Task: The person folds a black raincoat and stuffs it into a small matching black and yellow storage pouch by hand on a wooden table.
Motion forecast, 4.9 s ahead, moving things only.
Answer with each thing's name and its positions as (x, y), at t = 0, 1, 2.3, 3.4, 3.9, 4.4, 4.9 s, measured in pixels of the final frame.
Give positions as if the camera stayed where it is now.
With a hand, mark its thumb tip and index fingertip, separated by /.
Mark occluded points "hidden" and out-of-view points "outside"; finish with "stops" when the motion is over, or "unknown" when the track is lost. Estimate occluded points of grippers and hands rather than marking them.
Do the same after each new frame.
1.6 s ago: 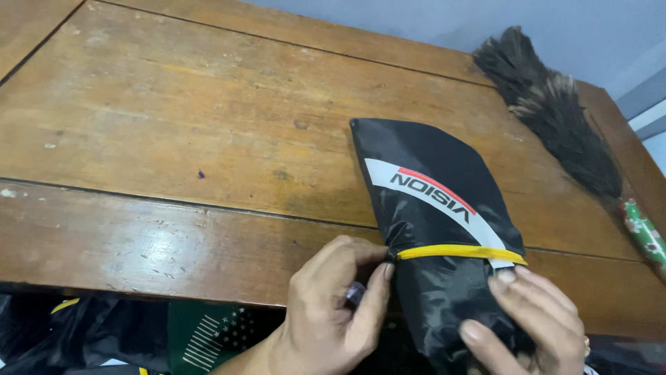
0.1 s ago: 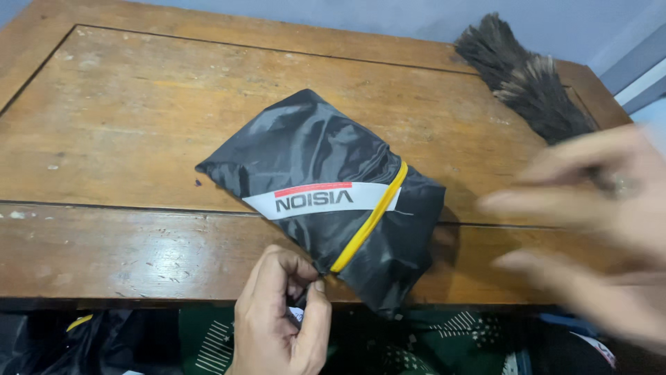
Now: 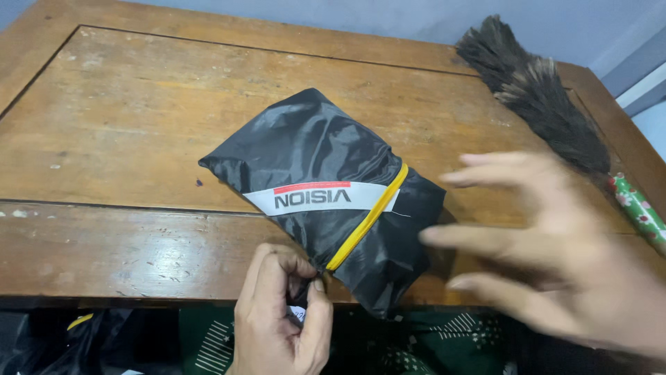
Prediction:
black pouch with yellow zipper: (309, 172) (368, 170) (389, 184) (458, 168) (430, 174) (490, 274) (484, 268)
folded black raincoat: (395, 245) (373, 271) (419, 265) (488, 253) (391, 205) (527, 236) (533, 203)
left hand: (315, 287)/(314, 287) (343, 279)/(333, 259) (349, 266)/(325, 278) (437, 309)/(437, 192) (439, 265)/(344, 187) (439, 338)/(417, 148) (474, 311)/(445, 171)
right hand: (467, 289)/(438, 237) (363, 276)/(380, 238) (474, 253)/(472, 263) (481, 240)/(504, 187) (441, 372)/(498, 232) (582, 291)/(584, 208) (479, 301)/(623, 119)

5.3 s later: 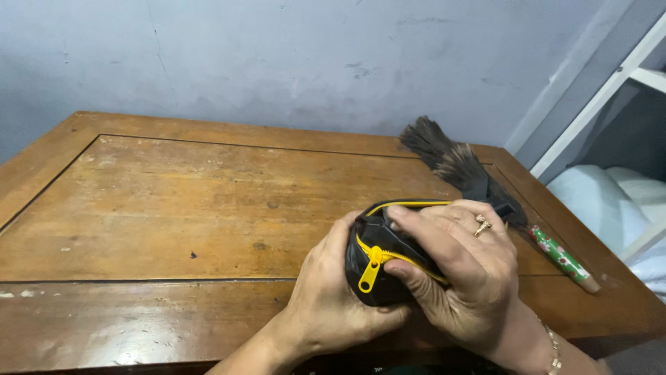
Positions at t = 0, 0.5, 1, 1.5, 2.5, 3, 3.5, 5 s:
black pouch with yellow zipper: (401, 276) (393, 266) (412, 298) (412, 279) (391, 273) (398, 262) (424, 285) (458, 257)
folded black raincoat: (390, 229) (382, 222) (405, 229) (427, 236) (393, 230) (392, 267) (449, 237) (471, 253)
left hand: (410, 306)/(380, 221) (411, 286)/(400, 211) (426, 272)/(419, 240) (419, 294)/(411, 216) (412, 279)/(403, 216) (427, 288)/(424, 232) (418, 263)/(427, 251) (368, 297)/(380, 275)
right hand: (392, 269)/(396, 227) (380, 252)/(400, 262) (375, 239)/(395, 257) (443, 306)/(473, 240) (421, 274)/(405, 228) (411, 281)/(422, 300) (444, 302)/(437, 257) (399, 303)/(366, 308)

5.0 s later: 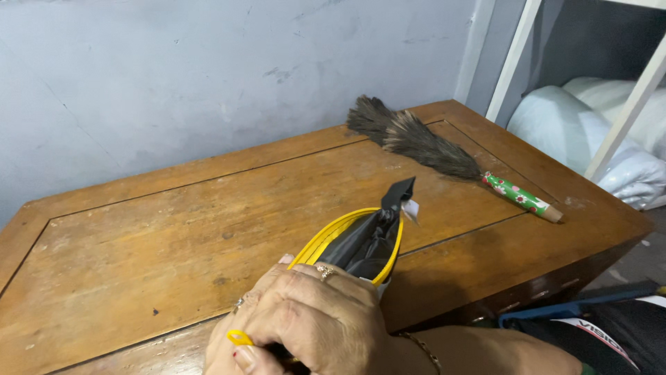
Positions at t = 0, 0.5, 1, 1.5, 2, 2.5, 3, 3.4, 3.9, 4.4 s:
black pouch with yellow zipper: (349, 255) (349, 248) (332, 257) (270, 323) (277, 314) (282, 297) (285, 296) (298, 303) (298, 281) (293, 270)
folded black raincoat: (361, 247) (362, 240) (353, 247) (328, 261) (295, 280) (296, 250) (295, 242) (309, 253) hidden hidden
left hand: (263, 326)/(299, 289) (260, 312)/(297, 290) (222, 359)/(241, 352) (223, 366)/outside (293, 322)/(243, 281) (303, 327)/(230, 247) (282, 286)/(266, 259) (281, 294)/(280, 282) (297, 312)/(300, 292) (278, 301)/(276, 286)
right hand: (243, 341)/(249, 343) (264, 325)/(275, 323) (238, 341)/(258, 347) (273, 286)/(282, 282) (299, 352)/(279, 258) (325, 294)/(312, 257) (310, 290)/(307, 287) (318, 304)/(343, 291) (268, 314)/(324, 292) (313, 234)/(338, 244)

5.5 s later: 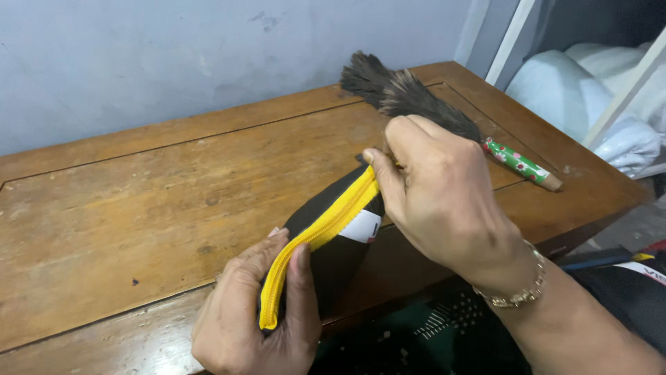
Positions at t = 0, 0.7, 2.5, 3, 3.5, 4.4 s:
black pouch with yellow zipper: (333, 245) (314, 253) (382, 248) (632, 358) outside hidden
left hand: (300, 250)/(286, 245) (258, 181)/(239, 186) unknown
right hand: (372, 152)/(406, 177) (344, 127)/(369, 110) (408, 225)/(406, 187) outside outside unknown

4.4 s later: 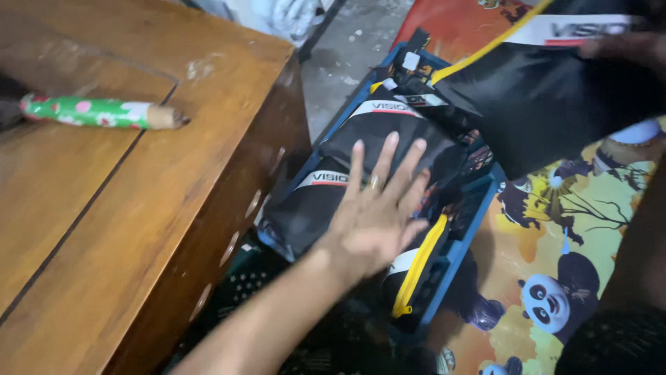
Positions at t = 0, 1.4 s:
left hand: (428, 230)/(426, 177) (428, 213)/(423, 171)

